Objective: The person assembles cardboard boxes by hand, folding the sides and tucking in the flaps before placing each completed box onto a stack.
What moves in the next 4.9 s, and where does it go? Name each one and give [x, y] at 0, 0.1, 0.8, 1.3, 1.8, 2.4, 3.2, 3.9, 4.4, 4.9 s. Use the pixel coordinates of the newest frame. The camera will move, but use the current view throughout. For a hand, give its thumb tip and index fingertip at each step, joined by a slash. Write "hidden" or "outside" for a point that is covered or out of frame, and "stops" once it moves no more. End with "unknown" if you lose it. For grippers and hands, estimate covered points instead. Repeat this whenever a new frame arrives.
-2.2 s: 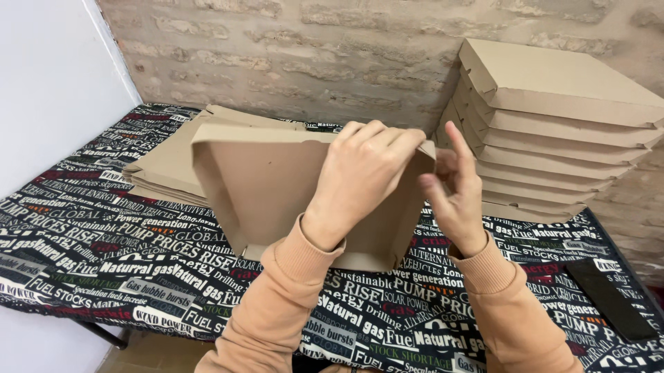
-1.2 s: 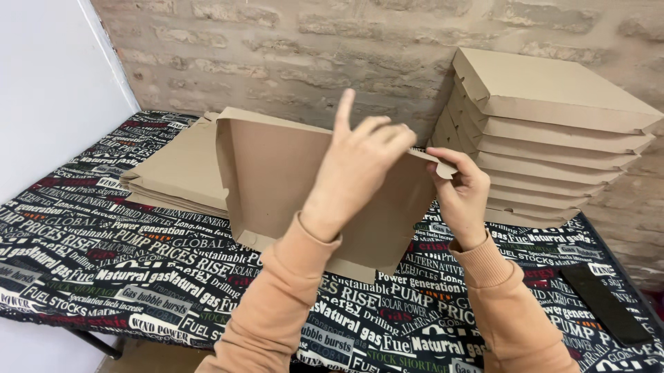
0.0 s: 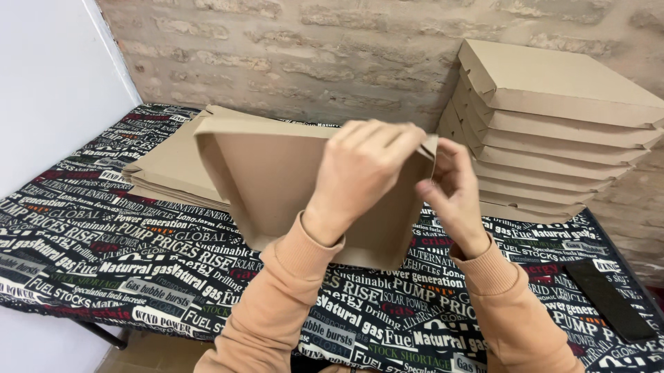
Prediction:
cardboard box base: [311, 192] [313, 187] [335, 152] [367, 146] [362, 198] [374, 178] [415, 203] stops
cardboard box lid: [176, 157] [176, 157] [176, 157] [176, 157] [176, 157] [176, 157] [113, 163] [324, 202] [310, 182] [323, 189]
left hand: [404, 138]/[417, 137] [385, 118]/[399, 116] [234, 84]/[229, 58] [278, 86]/[280, 79] [320, 161]/[313, 146] [263, 204]/[259, 196] [257, 164]/[252, 175] [400, 313]/[372, 286] [392, 136]/[403, 121] [402, 147]/[419, 146]
right hand: [416, 182]/[432, 139] [395, 202]/[404, 158] [458, 148]/[465, 133] [492, 135]/[498, 119] [351, 274]/[348, 240] [382, 213]/[373, 201] [360, 233]/[353, 221] [403, 181]/[413, 159] [417, 182]/[439, 152] [455, 160]/[437, 145]

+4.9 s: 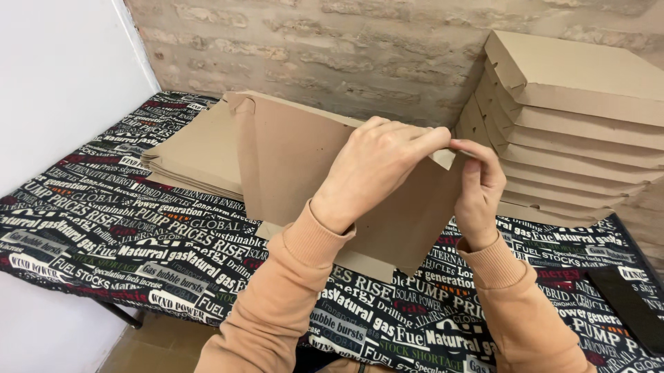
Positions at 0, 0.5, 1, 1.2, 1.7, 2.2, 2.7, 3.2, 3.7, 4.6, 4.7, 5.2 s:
cardboard box lid: [337, 181] [329, 184] [317, 119] [345, 109] [379, 96] [386, 184] [378, 184] [362, 189] [395, 146] [417, 141] [417, 141] [407, 148]
left hand: [420, 141]/[438, 141] [401, 150]/[417, 144] [184, 53]/[181, 47] [206, 68]/[198, 53] [255, 79]/[211, 47] [310, 102]/[308, 94] [298, 96]/[306, 89] [296, 132]/[291, 94] [314, 106]/[313, 68] [338, 114]/[348, 93] [336, 112]/[346, 93] [326, 122]/[343, 109]
right hand: [475, 157]/[457, 140] [464, 168]/[460, 129] [449, 160]/[458, 145] [453, 155]/[475, 161] [486, 144]/[499, 138] [480, 154]/[498, 140] [474, 149]/[482, 137] [465, 167]/[464, 158] [504, 136]/[506, 146] [475, 149]/[491, 148] [479, 157]/[492, 149] [471, 173]/[469, 156]

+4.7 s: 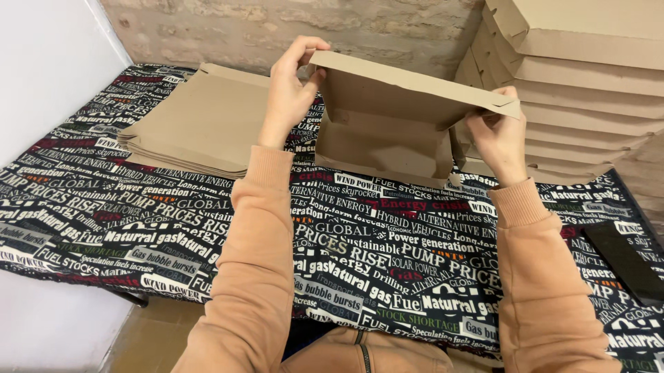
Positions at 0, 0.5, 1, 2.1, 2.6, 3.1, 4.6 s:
cardboard box base: [384, 155] [384, 155] [384, 155] [384, 155] [378, 143] [375, 140] [353, 130]
cardboard box lid: [403, 98] [393, 107] [391, 108] [385, 116] [384, 112] [382, 113] [361, 112]
left hand: [318, 74]/[327, 51] [309, 86]/[326, 70] [312, 104]/[328, 86] [332, 140]/[332, 123] [323, 137]/[324, 126] [332, 123]/[315, 116] [419, 148]/[433, 138]
right hand: [474, 116]/[488, 106] [465, 133]/[463, 115] [456, 144]/[459, 109] [440, 158]/[438, 140] [437, 156]/[432, 142] [437, 158]/[432, 155] [419, 151]/[421, 133]

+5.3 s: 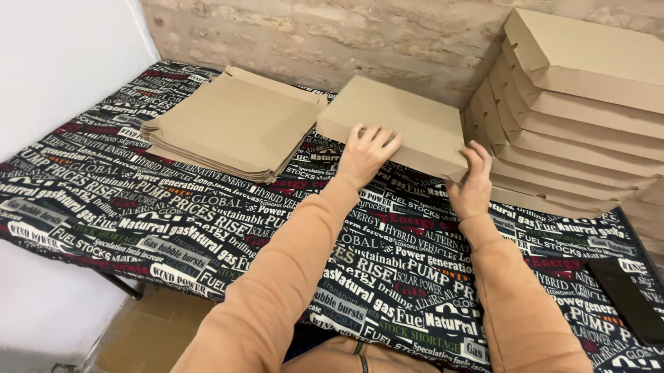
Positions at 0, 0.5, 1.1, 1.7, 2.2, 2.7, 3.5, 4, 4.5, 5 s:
cardboard box base: [394, 140] [526, 20] outside outside outside [652, 74] stops
cardboard box lid: [396, 119] outside hidden outside outside outside stops
cardboard box base: [237, 120] [237, 120] [237, 120] [237, 120] [237, 120] [237, 120] [219, 107] [272, 140] [370, 214] [385, 202]
left hand: [390, 137]/[397, 136] [455, 48]/[489, 35] [623, 31]/outside [522, 77]/[509, 42] [524, 94]/[547, 43] [353, 140]/[367, 119] [274, 140]/[271, 141] [354, 175]/[350, 180] [440, 198]/[438, 183] [427, 104]/[455, 85]
right hand: [444, 170]/[463, 149] [414, 183]/[425, 163] [389, 185]/[401, 162] [367, 200]/[380, 172] [372, 197]/[380, 172] [404, 187]/[401, 178] [406, 178]/[405, 170] [415, 163]/[400, 158] [445, 154]/[450, 150] [459, 151]/[466, 135]

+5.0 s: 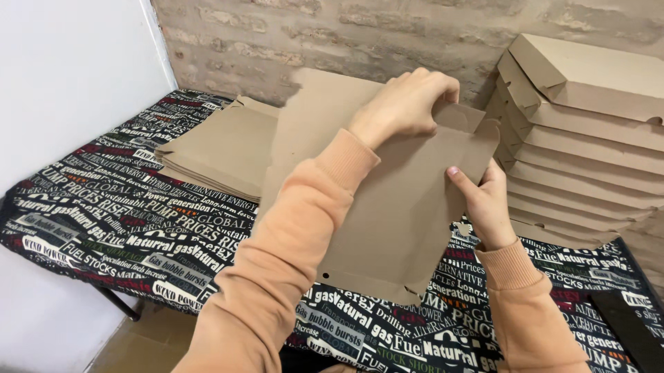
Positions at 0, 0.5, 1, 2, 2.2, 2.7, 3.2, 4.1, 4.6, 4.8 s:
cardboard box base: [373, 186] [360, 200] [361, 202] [353, 202] [353, 187] [364, 149] [354, 177] [360, 178] stops
left hand: [422, 124]/[446, 108] [430, 149]/[435, 146] [453, 152]/[473, 143] [449, 187]/[455, 175] [414, 129]/[434, 124] [230, 75]/[223, 43] [398, 152]/[420, 150] [429, 165]/[435, 170] [435, 165]/[435, 169] [443, 176]/[444, 175]
right hand: [451, 167]/[458, 153] [473, 161]/[486, 135] [512, 165]/[496, 157] [478, 181]/[478, 146] [423, 220]/[427, 181] [481, 170]/[482, 165] [468, 173]/[456, 155] [472, 173]/[457, 147] [465, 170]/[460, 149] [448, 177]/[461, 153]

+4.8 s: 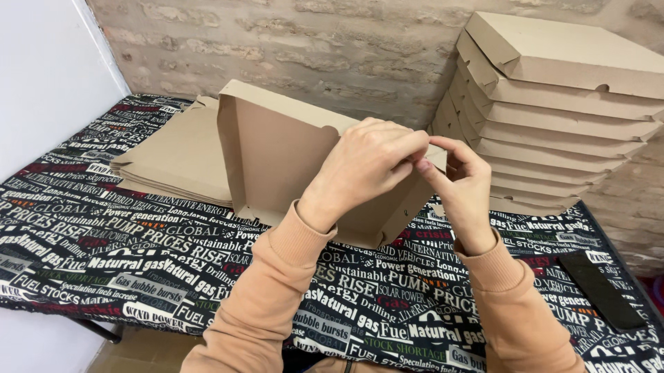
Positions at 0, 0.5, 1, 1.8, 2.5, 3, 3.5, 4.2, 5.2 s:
cardboard box base: [324, 171] [320, 176] [310, 147] [317, 178] [318, 177] [306, 156] [336, 148] [340, 172] [370, 171]
left hand: [412, 160]/[412, 158] [411, 158]/[410, 155] [278, 73]/[290, 63] [386, 139]/[400, 143] [413, 173]/[416, 162] [311, 84]/[324, 74] [237, 64]/[226, 52] [269, 98]/[269, 83] [322, 168]/[325, 155]
right hand: [417, 160]/[428, 135] [420, 167]/[430, 131] [424, 169]/[418, 149] [442, 163]/[425, 144] [418, 169]/[426, 142] [405, 201]/[389, 185] [459, 140]/[456, 135] [429, 155]/[458, 109] [391, 223]/[402, 193]

